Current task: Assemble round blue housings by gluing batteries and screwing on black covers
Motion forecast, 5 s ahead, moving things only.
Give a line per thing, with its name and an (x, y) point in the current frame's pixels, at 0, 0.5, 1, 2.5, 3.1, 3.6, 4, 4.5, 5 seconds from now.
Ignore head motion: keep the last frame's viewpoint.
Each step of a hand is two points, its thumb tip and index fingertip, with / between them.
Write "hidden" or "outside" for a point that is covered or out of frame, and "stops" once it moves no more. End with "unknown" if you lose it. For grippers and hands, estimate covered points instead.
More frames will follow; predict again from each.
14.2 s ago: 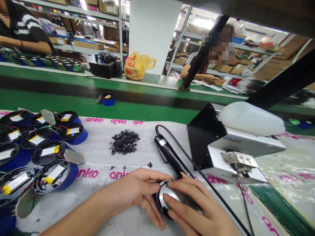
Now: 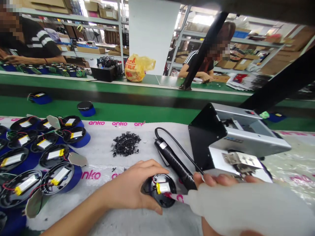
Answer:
round blue housing with circuit board: (161, 189) (163, 190) (162, 188) (165, 188) (168, 189) (165, 183) (163, 178) (159, 181) (157, 181)
white plastic glue bottle: hidden (255, 216) hidden (256, 119) stops
left hand: (170, 218)/(174, 179) (170, 218)/(176, 179) (136, 199)/(157, 167) (140, 153)/(144, 154) (143, 161)/(152, 164) (150, 161)/(149, 159) (149, 156)/(147, 157) (151, 159)/(146, 166) (151, 156)/(143, 170)

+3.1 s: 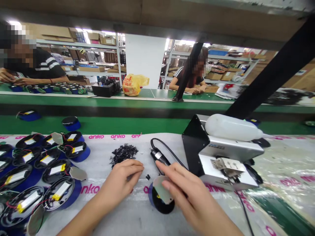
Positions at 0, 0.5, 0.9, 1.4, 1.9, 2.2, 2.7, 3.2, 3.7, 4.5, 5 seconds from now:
round blue housing with circuit board: (162, 195) (159, 190) (158, 186) (154, 189) (152, 189) (152, 188) (151, 185) (147, 186) (159, 190) (161, 201) (162, 203)
left hand: (140, 171)/(148, 174) (145, 170)/(145, 168) (144, 166)/(143, 167) (146, 168)/(143, 176) (145, 165)/(139, 179) (145, 165)/(138, 179) (145, 163)/(138, 179) (141, 161)/(135, 178) (153, 181)/(154, 174) (166, 222)/(168, 186) (166, 202)/(169, 188)
right hand: (166, 180)/(153, 164) (159, 194)/(148, 170) (158, 188)/(150, 173) (154, 193)/(147, 176) (154, 192)/(146, 178) (153, 191)/(145, 177) (153, 189)/(145, 177) (150, 190)/(145, 177) (164, 181)/(155, 166) (175, 213)/(169, 195) (178, 207)/(173, 190)

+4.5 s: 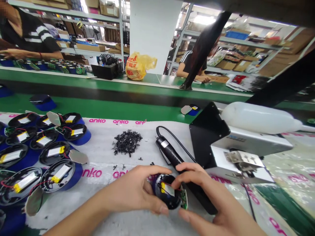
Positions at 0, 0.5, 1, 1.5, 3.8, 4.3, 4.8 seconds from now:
round black cover: hidden hidden hidden hidden (310, 190) outside (222, 214)
left hand: (174, 213)/(175, 176) (174, 193)/(176, 178) (172, 188)/(176, 178) (171, 185)/(175, 179) unknown
right hand: (182, 203)/(178, 185) (186, 198)/(183, 181) (185, 208)/(180, 189) (184, 206)/(175, 188) (304, 183)/(306, 174) outside/(287, 192) outside/(227, 197)

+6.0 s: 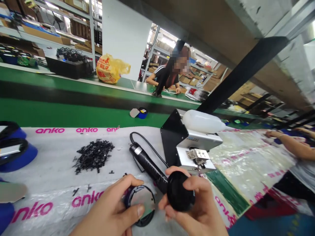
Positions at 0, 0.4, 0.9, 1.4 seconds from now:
round black cover: (181, 191) (186, 196) (164, 210) (164, 211)
right hand: (173, 206)/(187, 188) (189, 221)/(187, 169) (162, 228)/(165, 193) (161, 235)/(163, 187)

